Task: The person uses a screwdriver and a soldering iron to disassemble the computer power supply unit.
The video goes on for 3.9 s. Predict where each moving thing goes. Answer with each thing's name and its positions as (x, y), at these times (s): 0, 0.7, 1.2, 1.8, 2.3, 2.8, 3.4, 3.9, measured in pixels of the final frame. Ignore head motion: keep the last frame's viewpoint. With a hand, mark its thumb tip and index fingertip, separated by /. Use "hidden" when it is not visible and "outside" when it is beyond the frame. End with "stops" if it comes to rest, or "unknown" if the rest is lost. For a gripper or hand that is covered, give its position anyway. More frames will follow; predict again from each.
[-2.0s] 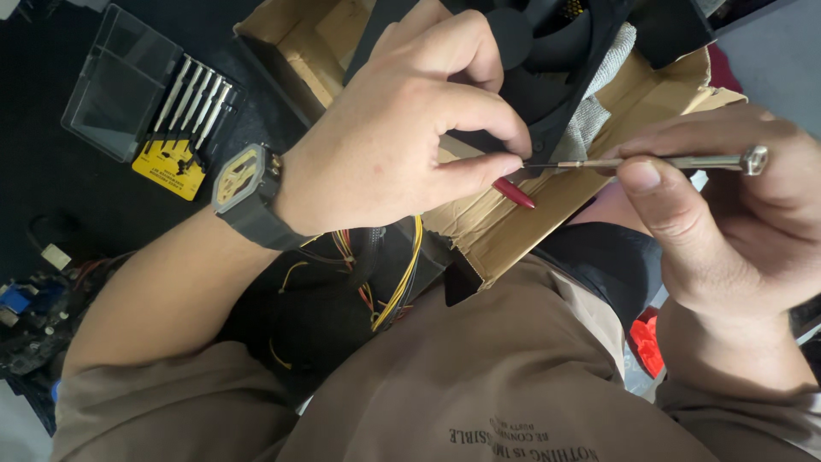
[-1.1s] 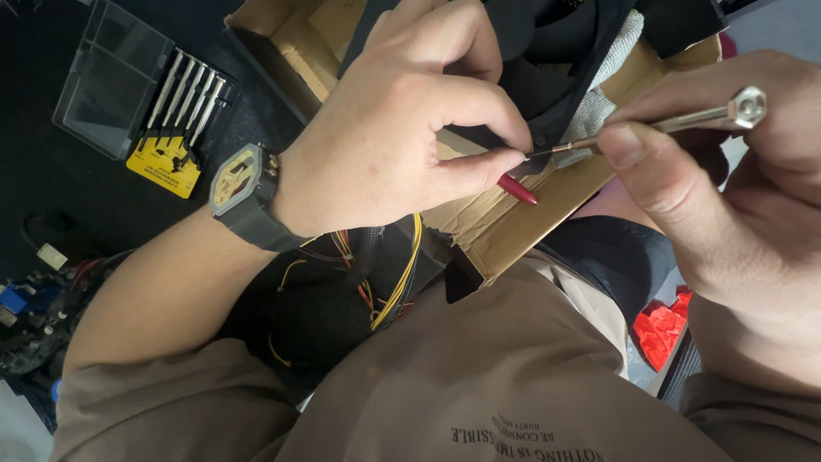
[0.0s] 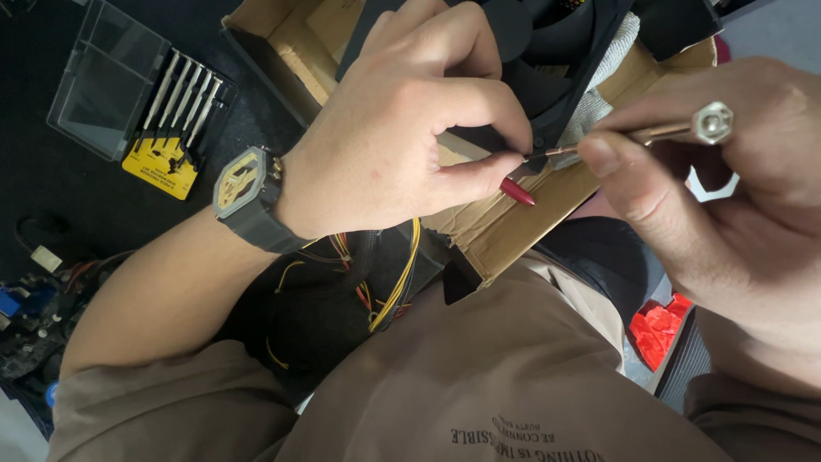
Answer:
silver precision screwdriver: (636, 137) (659, 125) (665, 123) (668, 135) (673, 144) (668, 135) (733, 117) (767, 108)
black power supply unit with fan: (529, 41) (522, 38) (519, 37) (519, 35) (518, 35) (516, 23) (517, 17) (510, 13)
small silver screw: hidden hidden hidden (530, 150) (527, 152) (546, 126) stops
left hand: (529, 156)/(520, 161) (527, 156)/(515, 164) (527, 151)/(512, 160) (527, 151)/(515, 153) (527, 154)/(522, 152) (524, 161)/(518, 139) (525, 206)/(516, 116) (527, 177)/(501, 120)
right hand: (637, 143)/(641, 140) (629, 128)/(639, 132) (637, 128)/(644, 132) (641, 140)/(650, 131) (642, 145)/(653, 136) (635, 138)/(580, 177) (724, 112)/(716, 115) (761, 109)/(754, 101)

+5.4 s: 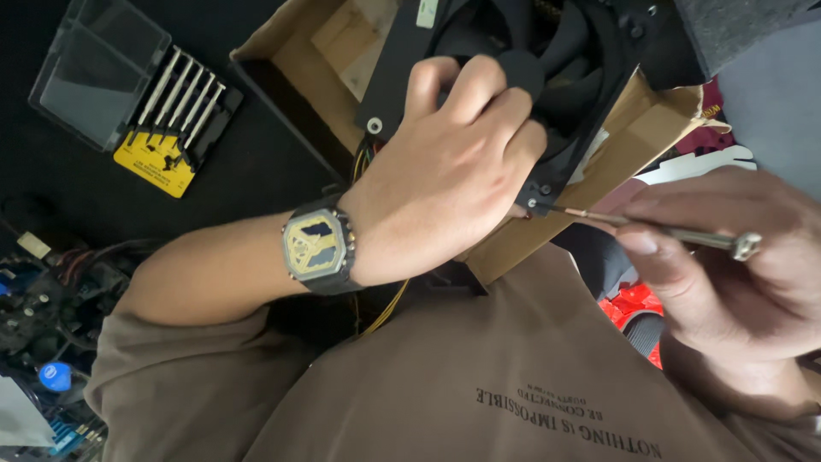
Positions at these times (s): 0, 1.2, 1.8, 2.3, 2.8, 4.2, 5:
silver precision screwdriver: (648, 227) (631, 178) (672, 169) (649, 189) hidden hidden hidden
black power supply unit with fan: (516, 77) (570, 148) (573, 150) (573, 153) (555, 179) (566, 163) (545, 183)
left hand: (495, 139)/(494, 173) (535, 190)/(544, 146) (542, 191)/(529, 148) (531, 189)/(545, 144) (527, 180)/(523, 154) (528, 184)/(500, 170) (523, 195)/(509, 194)
right hand: (636, 239)/(613, 209) (653, 175)/(664, 172) (643, 171)/(651, 173) (618, 197)/(625, 185) unknown

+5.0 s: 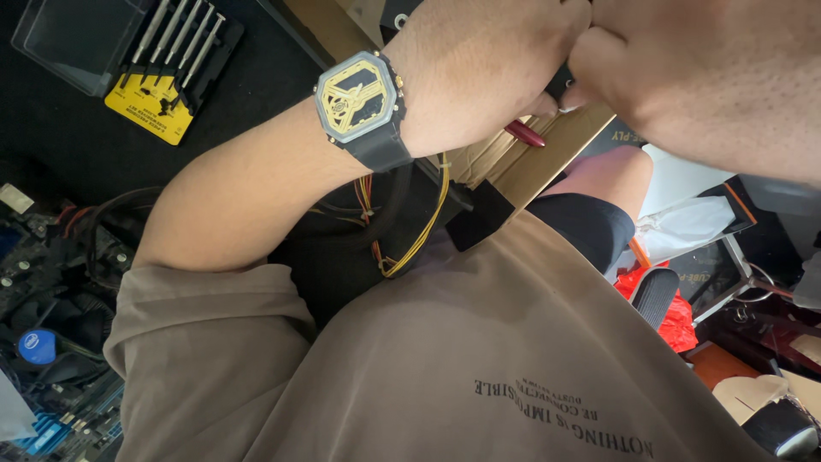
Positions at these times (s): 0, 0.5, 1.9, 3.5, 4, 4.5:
black power supply unit with fan: (559, 80) (405, 12) (408, 10) (420, 1) (689, 69) outside
left hand: (535, 104)/(524, 93) (533, 97)/(516, 92) (525, 67)/(521, 77) (542, 64)/(532, 76) (645, 131)/(679, 40) (555, 128)/outside
right hand: (638, 57)/(638, 55) (676, 58)/(655, 88) (629, 102)/(652, 97) (666, 37)/(629, 58) outside outside

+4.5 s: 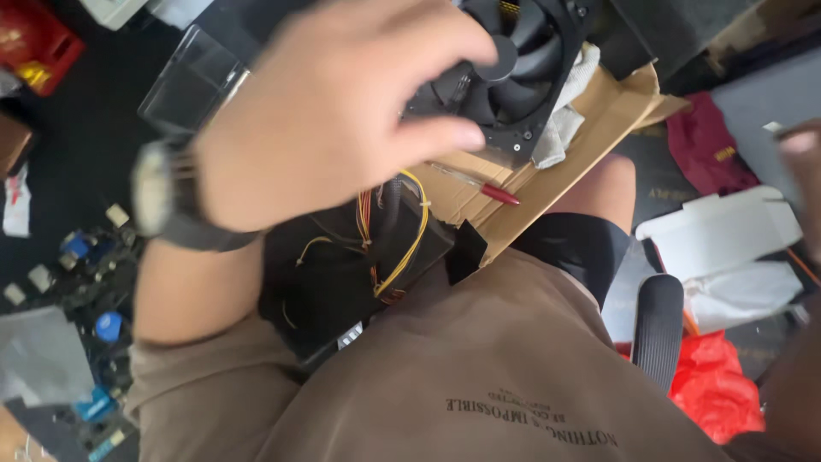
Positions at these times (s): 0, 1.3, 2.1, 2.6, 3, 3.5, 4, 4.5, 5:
silver precision screwdriver: hidden hidden (664, 0) (627, 6) outside (604, 39) (600, 40) (605, 30) (561, 94)
black power supply unit with fan: (500, 64) (500, 64) (500, 64) (500, 64) (500, 64) (472, 87) (442, 89) (442, 65) (445, 85)
small silver screw: hidden hidden hidden hidden hidden hidden hidden (539, 111) (517, 127)
left hand: (476, 136)/(479, 68) (223, 165)/(225, 163) (508, 61)/(503, 62) outside (442, 60)/(435, 58) (446, 128)/(446, 128) (426, 99)/(423, 97) (565, 70)/(562, 79) (539, 126)/(542, 128)
right hand: (795, 147)/(782, 150) (672, 15)/(663, 7) (657, 6)/(674, 11) (639, 16)/(645, 21) outside (634, 67)/(633, 80) (625, 51)/(606, 56) (594, 68)/(578, 45) (568, 110)/(541, 104)

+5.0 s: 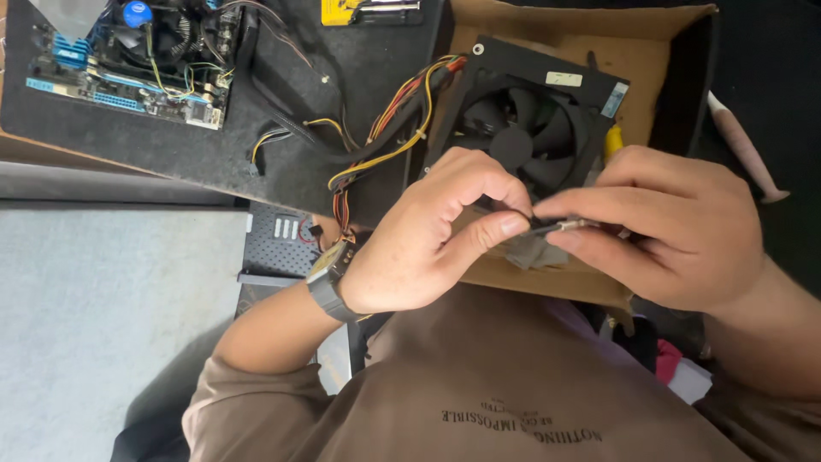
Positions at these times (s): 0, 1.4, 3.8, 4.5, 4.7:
silver precision screwdriver: (564, 225) (576, 233) (648, 202) (641, 200) (640, 199)
left hand: (522, 222)/(525, 227) (523, 211)/(532, 223) (282, 17)/(287, 21) (312, 24)/(338, 12) (297, 14)/outside
right hand: (557, 239)/(547, 216) (609, 216)/(587, 237) (630, 203)/(641, 181) (620, 200)/(627, 181) (622, 200)/(627, 181)

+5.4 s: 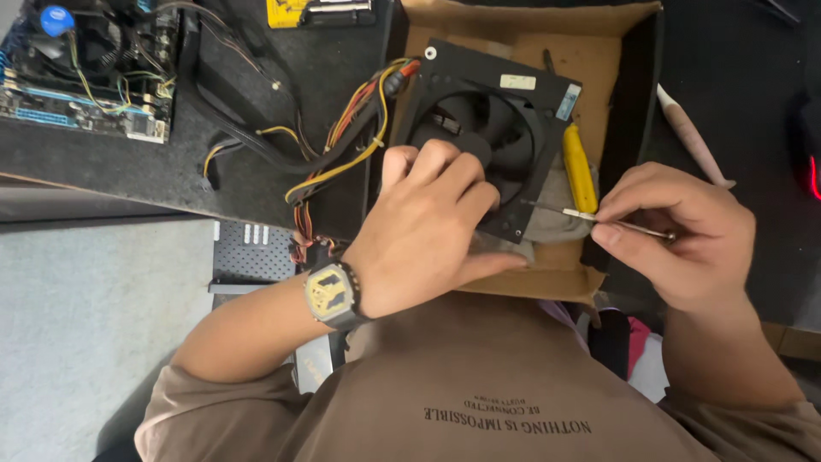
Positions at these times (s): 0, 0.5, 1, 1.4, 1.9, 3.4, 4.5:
silver precision screwdriver: (600, 219) (618, 233) (606, 226) (589, 219) (563, 231) hidden hidden
black power supply unit with fan: (480, 141) (483, 138) (481, 138) (484, 133) (482, 135) (484, 123) (483, 114)
left hand: (524, 270)/(478, 215) (532, 249)/(481, 209) (526, 241)/(491, 206) (531, 246)/(492, 204) (569, 250)/(491, 211) (540, 233)/(500, 205) (552, 239)/(515, 185)
right hand: (594, 231)/(605, 220) (607, 246)/(617, 233) (583, 229)/(588, 236) (559, 226)/(571, 231) (507, 269)/(568, 231) (605, 214)/(574, 223) (607, 161)/(606, 183)

